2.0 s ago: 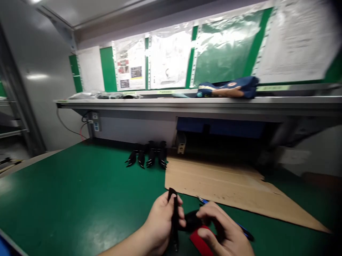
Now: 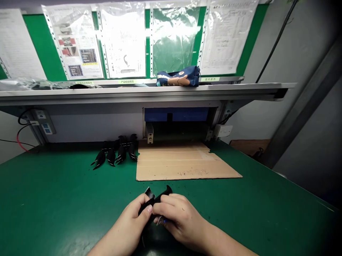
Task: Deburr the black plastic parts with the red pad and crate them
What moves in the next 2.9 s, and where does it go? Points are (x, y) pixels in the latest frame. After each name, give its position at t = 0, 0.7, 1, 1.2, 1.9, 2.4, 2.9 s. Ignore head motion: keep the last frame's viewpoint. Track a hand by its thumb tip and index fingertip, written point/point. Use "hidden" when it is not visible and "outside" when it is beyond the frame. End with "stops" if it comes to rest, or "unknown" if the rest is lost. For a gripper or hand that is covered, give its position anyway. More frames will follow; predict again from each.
blue utility knife: (164, 221) (182, 187) (182, 188) (182, 190) (182, 190) stops
curved black plastic part: (146, 206) (150, 213) (150, 220) (150, 220) (152, 219) (147, 209) (148, 209)
left hand: (155, 203)/(155, 210) (155, 207)/(158, 220) (157, 213)/(162, 226) (156, 214)/(162, 225) (153, 214)/(156, 226) (150, 199)/(158, 202) (149, 201)/(156, 202)
right hand: (158, 215)/(153, 213) (161, 212)/(159, 197) (159, 219)/(164, 200) (159, 219)/(167, 204) (160, 216)/(171, 222) (165, 213)/(160, 195) (155, 207)/(166, 201)

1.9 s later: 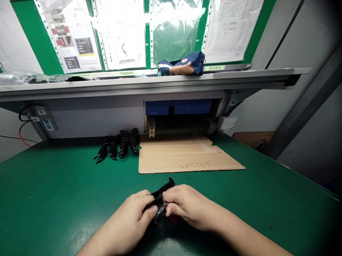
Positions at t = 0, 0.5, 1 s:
curved black plastic part: (156, 210) (150, 200) (151, 200)
left hand: (156, 204)/(160, 215) (153, 190)/(161, 193) (152, 193)/(159, 193)
right hand: (163, 207)/(174, 212) (168, 204)/(162, 187) (158, 198)/(169, 192)

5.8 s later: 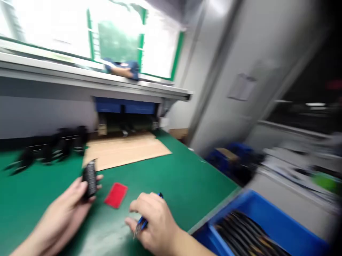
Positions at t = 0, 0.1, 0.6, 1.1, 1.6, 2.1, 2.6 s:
blue utility knife: (144, 220) (112, 198) (98, 191) (111, 173) (114, 176) (95, 186) hidden
curved black plastic part: (90, 180) (81, 176) (67, 181) (69, 186) (69, 188) stops
left hand: (83, 180)/(87, 171) (75, 178)/(81, 168) (73, 181)/(74, 170) (77, 189)/(75, 177) (77, 193)/(75, 182) (77, 195)/(73, 183) (75, 194)/(69, 183)
right hand: (125, 221)/(129, 213) (94, 206)/(100, 193) (88, 187)/(89, 190) (85, 192)/(92, 183) (87, 192)/(101, 195) (88, 192)/(98, 194) (90, 189)/(102, 196)

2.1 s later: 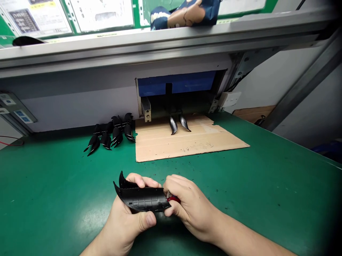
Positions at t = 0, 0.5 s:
right hand: (169, 211)/(170, 202) (176, 213)/(179, 211)

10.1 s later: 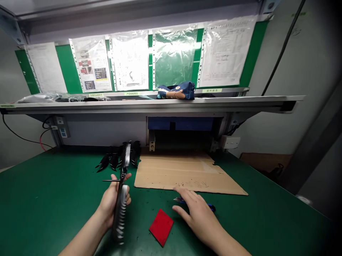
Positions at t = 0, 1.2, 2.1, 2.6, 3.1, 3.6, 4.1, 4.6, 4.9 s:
red sanding pad: (161, 227) (151, 200) (154, 195) (154, 208) (156, 200) (158, 201) (159, 204) stops
black runner with molded parts: (122, 188) (127, 215) (126, 209) (132, 212) (133, 215) (134, 217) (131, 239) (142, 244) (144, 230)
curved black plastic part: hidden hidden hidden hidden hidden hidden hidden (155, 226) (159, 249)
left hand: (120, 174)/(131, 178) (138, 206)/(131, 228) (140, 204)/(126, 229) (141, 202)/(131, 233) (142, 206)/(154, 220) (145, 213)/(156, 211) (139, 224)/(130, 234) (152, 223)/(142, 243) outside
right hand: (175, 206)/(173, 190) (151, 208)/(141, 200) (154, 209)/(140, 200) (150, 204)/(148, 202) (156, 200)/(148, 197) (158, 199)/(151, 196) (162, 201)/(157, 192) (153, 242)/(153, 231) outside

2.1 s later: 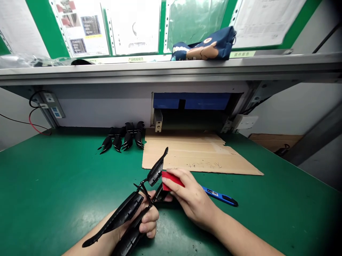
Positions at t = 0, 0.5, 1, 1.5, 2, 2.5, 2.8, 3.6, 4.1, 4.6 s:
red sanding pad: (172, 181) (174, 196) (177, 187) (182, 189) (182, 192) stops
black runner with molded parts: (140, 196) (146, 198) (149, 202) (150, 204) (150, 228) (167, 240) (167, 222) (166, 190) (149, 181) (169, 223)
curved black plastic part: hidden hidden hidden hidden hidden (192, 228) outside (198, 193) (200, 245) (200, 245)
left hand: (155, 190)/(142, 217) (155, 187)/(148, 221) (159, 192)/(174, 207) (162, 200)/(175, 198) (158, 213)/(147, 221) (180, 217)/(164, 234) outside (161, 193)/(160, 194) (144, 174)/(145, 183) (163, 203)/(161, 218)
right hand: (173, 196)/(158, 187) (171, 193)/(166, 189) (178, 188)/(167, 184) (181, 187)/(172, 183) (188, 191)/(178, 178) (172, 228)/(173, 219) outside (177, 199)/(175, 179) (185, 233)/(177, 203) (193, 219)/(189, 221)

